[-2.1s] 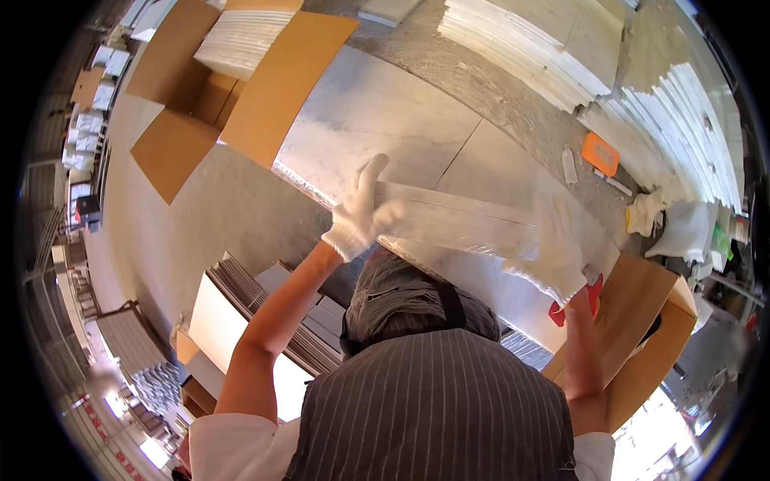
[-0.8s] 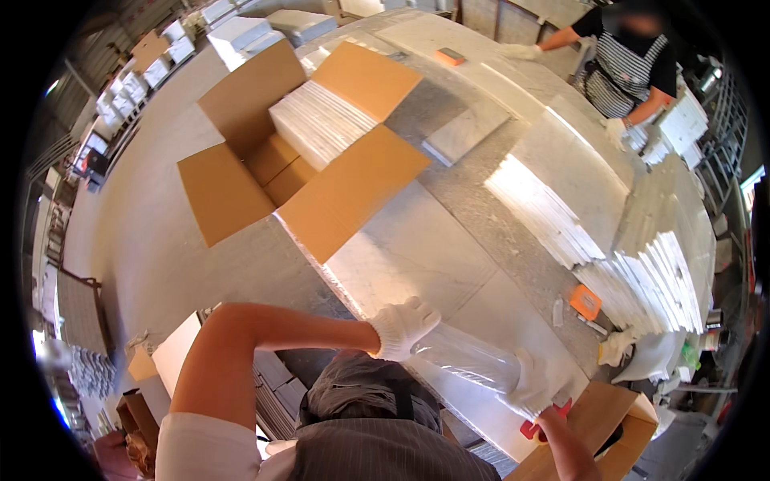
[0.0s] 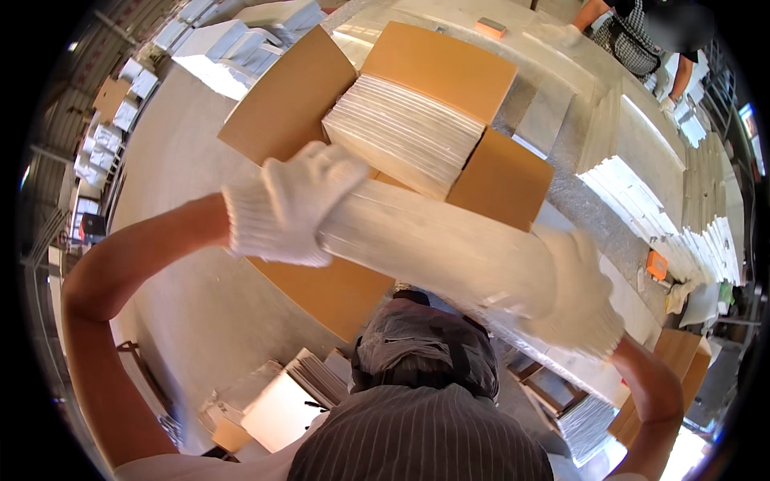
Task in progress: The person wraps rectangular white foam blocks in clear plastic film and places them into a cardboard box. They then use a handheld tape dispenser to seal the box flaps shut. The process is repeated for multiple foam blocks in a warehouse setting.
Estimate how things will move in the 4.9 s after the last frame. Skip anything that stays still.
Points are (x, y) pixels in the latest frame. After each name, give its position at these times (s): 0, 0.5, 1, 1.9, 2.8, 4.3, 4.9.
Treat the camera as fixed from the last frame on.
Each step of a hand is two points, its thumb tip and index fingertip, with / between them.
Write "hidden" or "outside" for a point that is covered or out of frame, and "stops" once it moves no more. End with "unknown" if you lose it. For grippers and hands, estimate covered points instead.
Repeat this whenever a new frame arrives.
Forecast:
plastic-wrapped white rectangular block: (433, 247) (337, 162) (366, 163) (368, 201) (466, 242) hidden hidden
left hand: (321, 243)/(357, 177) (273, 171)/(304, 136) (319, 173)/(344, 142) (402, 216)/(419, 174) (584, 382)/(584, 377) (608, 411)/(606, 402) (609, 410)/(608, 403)
right hand: (520, 306)/(541, 231) (413, 233)/(421, 172) (418, 236)/(436, 180) (484, 377)/(506, 365) (590, 397)/(597, 390) (646, 386)/(645, 385) (642, 385)/(644, 379)

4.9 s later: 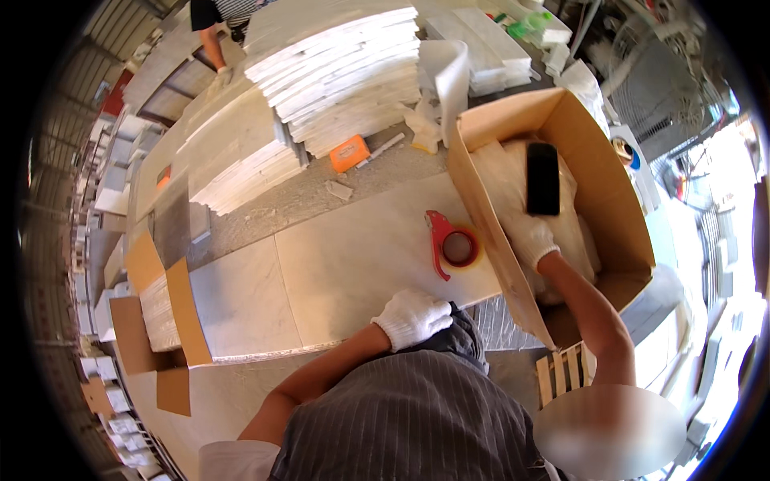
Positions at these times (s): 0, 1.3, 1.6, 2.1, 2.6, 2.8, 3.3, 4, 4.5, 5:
bundle of clear plastic sheets: (529, 222) (535, 220) (531, 206) (540, 212) (543, 211) (546, 214) (544, 217) (547, 224) stops
left hand: (446, 320)/(438, 315) (522, 268)/(510, 219) (548, 218)/(539, 209) (526, 150)/(524, 168) (539, 191)/(533, 186) (538, 183)/(534, 187) (537, 174)/(535, 178) (537, 173)/(529, 182) (532, 164)/(534, 173) (531, 172)/(533, 174)
right hand: (502, 231)/(500, 222) (564, 170)/(557, 182) (564, 170)/(558, 186) (540, 191)/(535, 189) (563, 165)/(555, 177) (576, 167)/(567, 178) (565, 170)/(557, 165) (572, 183)/(579, 177) (562, 185)/(556, 192) (542, 190)/(546, 172)

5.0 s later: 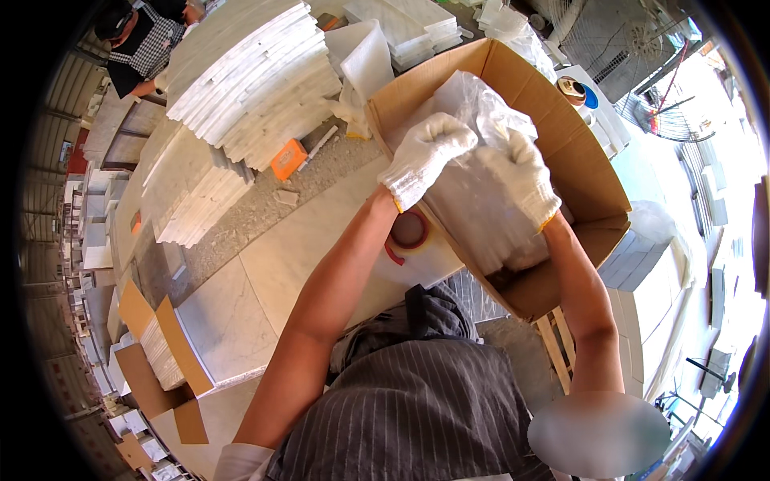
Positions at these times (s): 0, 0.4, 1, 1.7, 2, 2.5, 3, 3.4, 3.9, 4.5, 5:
clear plastic film sheet: (479, 162) (421, 134) (272, 193) (279, 257) (293, 279) (308, 274) (277, 274) (269, 290) (217, 329) (267, 314) (287, 316)
bundle of clear plastic sheets: (487, 192) (497, 207) (495, 219) (511, 182) (497, 182) (518, 181) (490, 179) stops
left hand: (463, 136)/(467, 138) (345, 59)/(365, 62) (107, 170)/(116, 159) (264, 223)/(263, 224) (274, 248)/(276, 248) (290, 237)/(293, 235) (263, 232)/(269, 237) (234, 259)/(239, 256) (186, 267)/(187, 261) (287, 285)/(278, 269) (275, 256)/(272, 247)
right hand: (482, 153)/(485, 132) (500, 190)/(489, 184) (563, 236)/(560, 237) (574, 195)/(567, 185) (570, 219)/(573, 211) (555, 188)/(557, 182) (377, 338)/(370, 297) (317, 281)/(324, 266) (276, 322)/(283, 335) (341, 319)/(334, 335) (356, 336)/(354, 348)

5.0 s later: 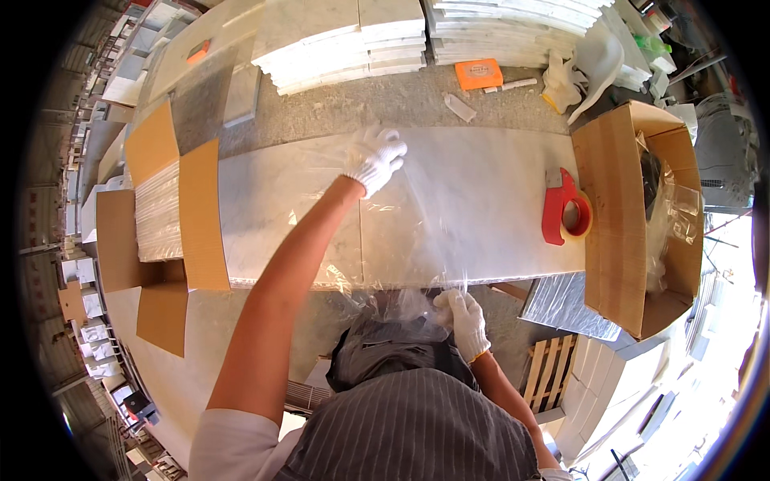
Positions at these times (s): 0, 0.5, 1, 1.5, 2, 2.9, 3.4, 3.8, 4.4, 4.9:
clear plastic film sheet: (391, 234) (399, 217) (416, 226) (416, 223) (412, 226) (407, 232) (396, 229) (399, 203) stops
left hand: (402, 159)/(403, 148) (445, 144)/(452, 120) (459, 223)/(464, 193) (464, 257)/(478, 228) (361, 267)/(337, 248) (346, 290)/(339, 286) (384, 287)/(384, 268) (363, 222)/(358, 207) outside outside
right hand: (454, 291)/(440, 302) (460, 296)/(440, 305) (452, 317)/(451, 326) (455, 312)/(462, 302) (465, 246)/(480, 222) (455, 252)/(471, 224) (461, 231)/(471, 205) (475, 197)/(486, 172) (478, 198)/(488, 174) (481, 206)/(488, 187)

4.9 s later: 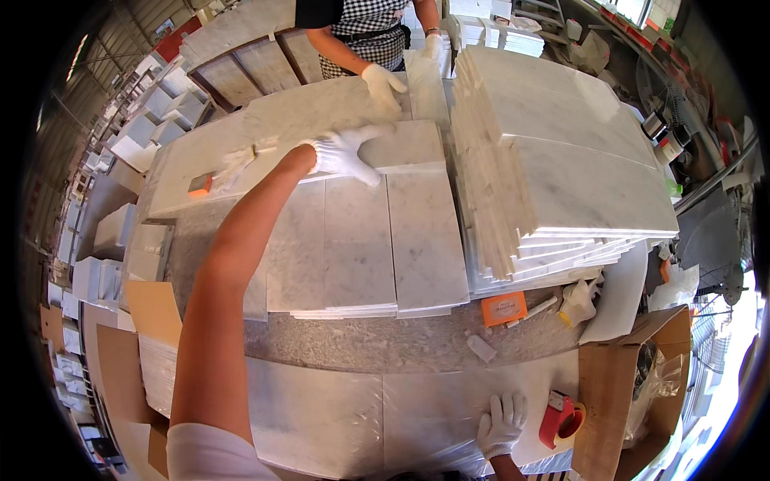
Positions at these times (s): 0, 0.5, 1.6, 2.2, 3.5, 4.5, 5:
white rectangular block: (375, 147) (353, 166) (362, 341) (421, 448) (426, 434) stops
clear plastic film sheet: (403, 427) (403, 427) (403, 427) (403, 427) (403, 427) (434, 425) (432, 425)
left hand: (372, 184)/(391, 131) (370, 181)/(376, 132) (375, 365)/(367, 289) (437, 457)/(451, 424) (434, 454)/(459, 419) stops
right hand: (487, 417)/(495, 400) (488, 416)/(496, 399) (483, 410)/(494, 392) (498, 396)/(501, 379) (502, 398)/(504, 381) (491, 383)/(498, 378) (477, 389)/(483, 373)

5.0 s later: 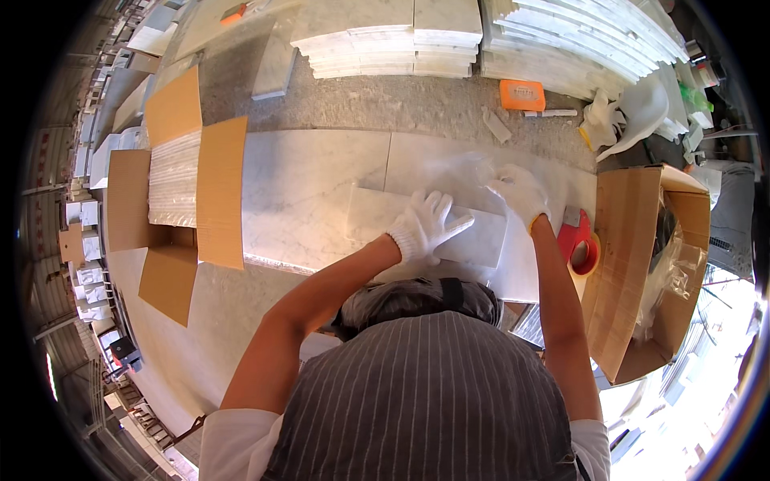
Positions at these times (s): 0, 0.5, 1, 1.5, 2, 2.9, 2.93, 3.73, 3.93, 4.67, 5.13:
clear plastic film sheet: (437, 210) (437, 215) (438, 214) (438, 216) (439, 220) (424, 248) (424, 248) (429, 269) (427, 274) (429, 263) (427, 257)
left hand: (435, 260)/(468, 217) (436, 260)/(468, 217) (435, 261)/(469, 219) (434, 267)/(464, 225) (424, 238)/(433, 170) (358, 257)/(370, 254) (359, 258)/(371, 254) (464, 282)/(482, 242) (419, 214)/(427, 178) (446, 261)/(456, 242) (464, 305)/(468, 301)
right hand: (489, 186)/(498, 173) (485, 193)/(489, 179) (490, 172)/(493, 166) (490, 162)/(495, 160) (499, 170)/(503, 171) (484, 277)/(483, 273) (483, 276)/(482, 271) (497, 256)/(500, 248) (498, 263)/(501, 256) (488, 295)/(485, 291) (463, 258)/(472, 229)

